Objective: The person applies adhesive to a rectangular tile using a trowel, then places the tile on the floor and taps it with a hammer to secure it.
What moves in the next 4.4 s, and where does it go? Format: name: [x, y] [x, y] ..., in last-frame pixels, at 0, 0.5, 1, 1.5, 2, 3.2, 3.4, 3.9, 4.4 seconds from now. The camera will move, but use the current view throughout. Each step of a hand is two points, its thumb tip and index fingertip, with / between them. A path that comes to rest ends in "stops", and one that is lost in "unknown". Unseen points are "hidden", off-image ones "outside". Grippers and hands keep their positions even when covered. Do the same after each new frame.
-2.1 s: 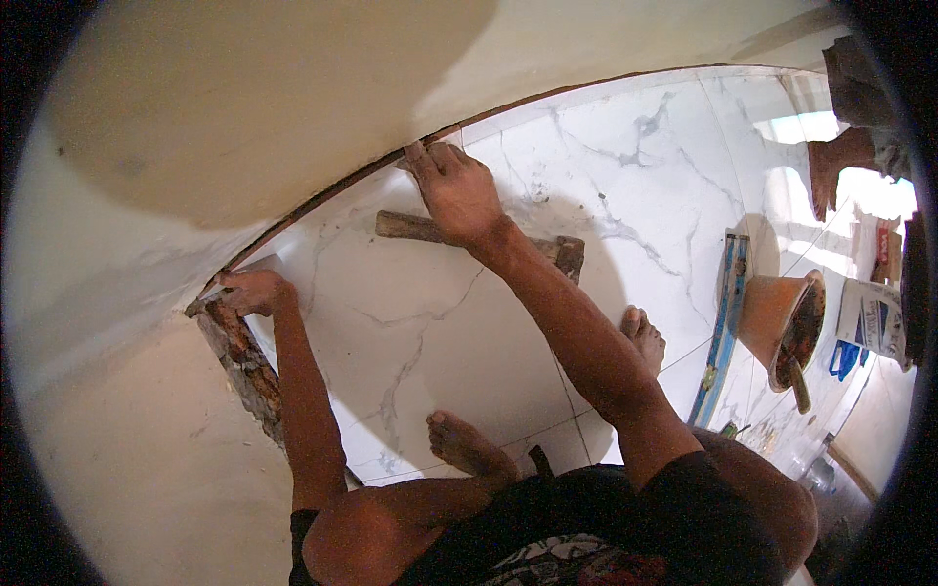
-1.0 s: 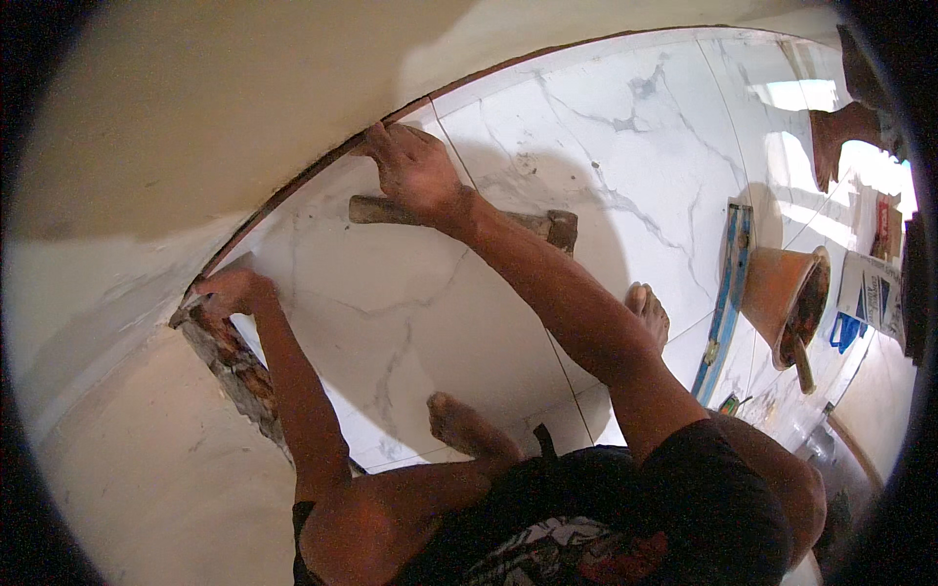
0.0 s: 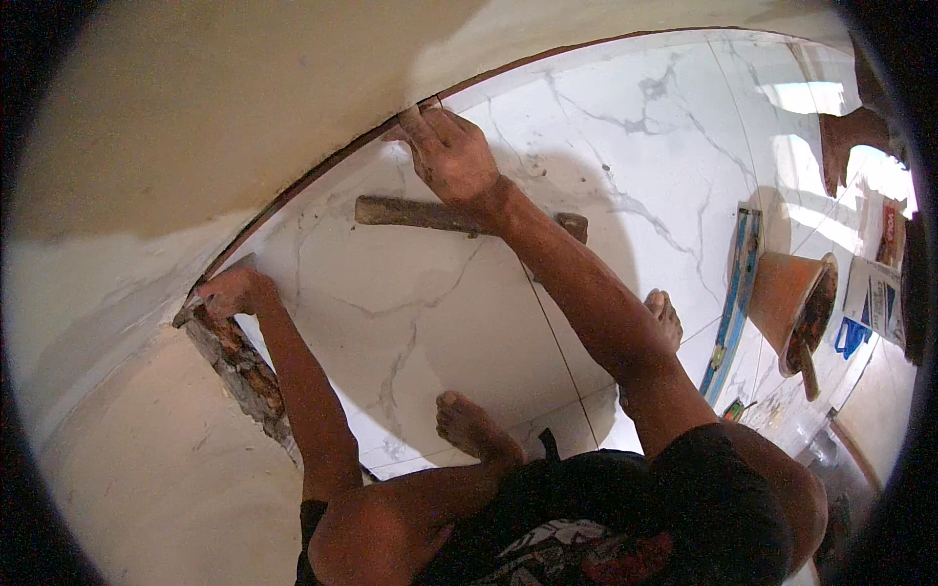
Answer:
wooden-handled hatchet hammer: [463, 221] [463, 221] [463, 221] [463, 221] [470, 217] [391, 247] [396, 212] [390, 207] [401, 230]
left hand: [197, 287]/[216, 293] [199, 277]/[210, 292] [199, 271]/[205, 289] [209, 268]/[207, 291] [306, 194]/[239, 257] [282, 222]/[235, 256] stops
right hand: [413, 148]/[400, 103] [408, 145]/[399, 89] [405, 144]/[401, 91] [402, 145]/[398, 89] [487, 217]/[492, 184] [457, 260]/[421, 223] [457, 231]/[427, 195] [457, 229]/[433, 187] [457, 243]/[437, 201]

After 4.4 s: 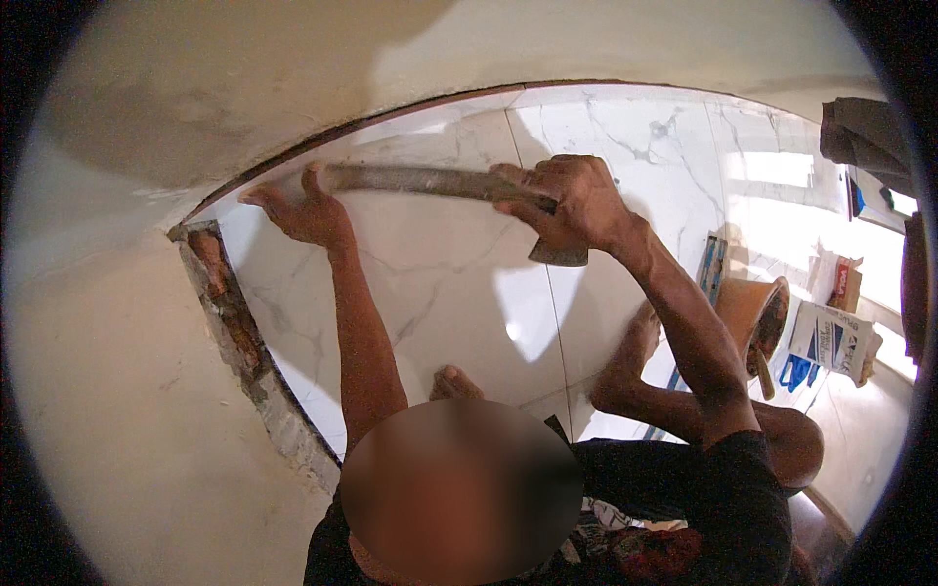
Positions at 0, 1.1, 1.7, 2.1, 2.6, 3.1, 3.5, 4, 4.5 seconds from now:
wooden-handled hatchet hammer: [462, 185] [475, 200] [473, 188] [473, 189] [475, 203] [488, 197] [493, 196] [492, 216] [487, 214]
white marble-look skirting tile: [337, 145] [336, 149] [332, 147] [333, 145] [334, 145] [330, 142] [323, 137] [301, 140] [288, 144]
left hand: [311, 158]/[249, 189] [312, 161]/[244, 197] [298, 164]/[243, 196] [286, 167]/[234, 199] [285, 168]/[233, 202] [257, 176]/[226, 204] [246, 178]/[219, 210] [234, 180]/[208, 192] [237, 194]/[211, 194]
right hand: [510, 206]/[502, 167] [526, 208]/[523, 173] [522, 217]/[520, 180] [522, 214]/[518, 177] [525, 214]/[522, 178] [517, 227]/[521, 187] [516, 224]/[517, 190] [510, 242]/[514, 209] [508, 243]/[513, 213]

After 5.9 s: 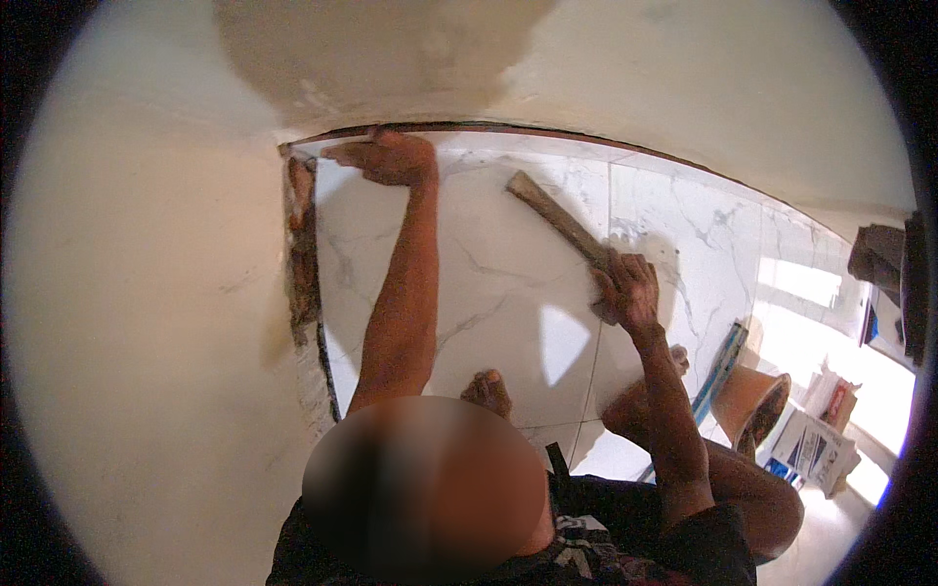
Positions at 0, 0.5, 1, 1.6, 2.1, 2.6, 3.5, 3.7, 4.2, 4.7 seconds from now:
white marble-look skirting tile: [446, 141] [436, 144] [429, 140] [421, 147] [412, 146] [392, 139] [409, 142] [410, 139] [423, 138] [427, 137]
left hand: [375, 124]/[329, 152] [368, 141]/[340, 150] [340, 141]/[317, 144] [334, 140]/[311, 142] [326, 142]/[303, 143] [312, 150]/[290, 149] [339, 142]/[318, 147] [341, 142]/[322, 145] [336, 132]/[295, 156] [355, 130]/[300, 157]
right hand: [598, 275]/[608, 255] [611, 173]/[617, 164] [582, 159]/[595, 137] [573, 163]/[594, 138] [569, 161]/[599, 131] [557, 163]/[586, 132] [585, 285]/[602, 259] [587, 281]/[602, 255] stops

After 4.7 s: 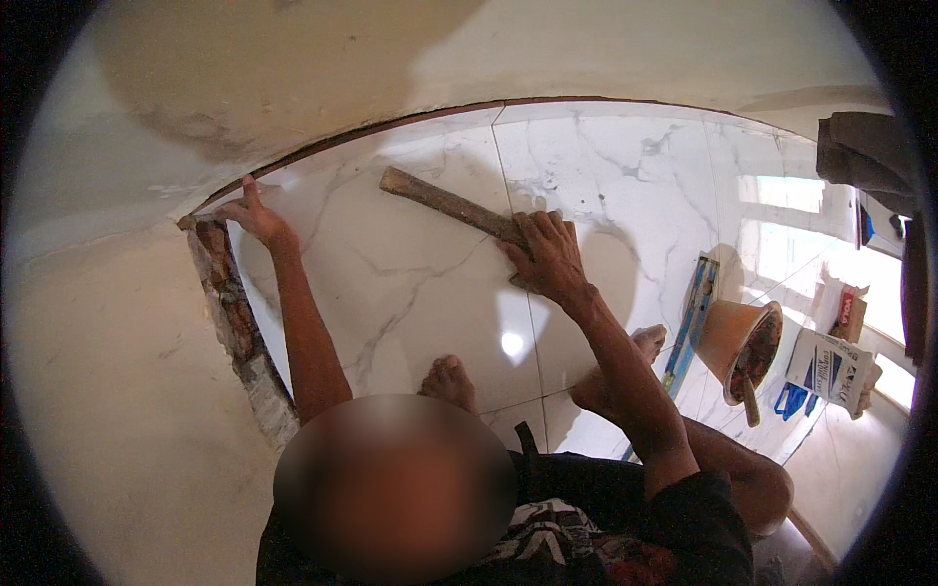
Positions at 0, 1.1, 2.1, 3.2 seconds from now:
wooden-handled hatchet hammer: [472, 214] [488, 246] stops
blue spirit level: [684, 343] [675, 363] [671, 330] [812, 293]
left hand: [247, 177]/[219, 212] [439, 146]/[495, 112] [384, 199]/[333, 187] [300, 218]/[276, 205]
right hand: [505, 248]/[518, 219] [674, 297]/[687, 301] [679, 267]/[691, 262] [882, 215]/[895, 205]

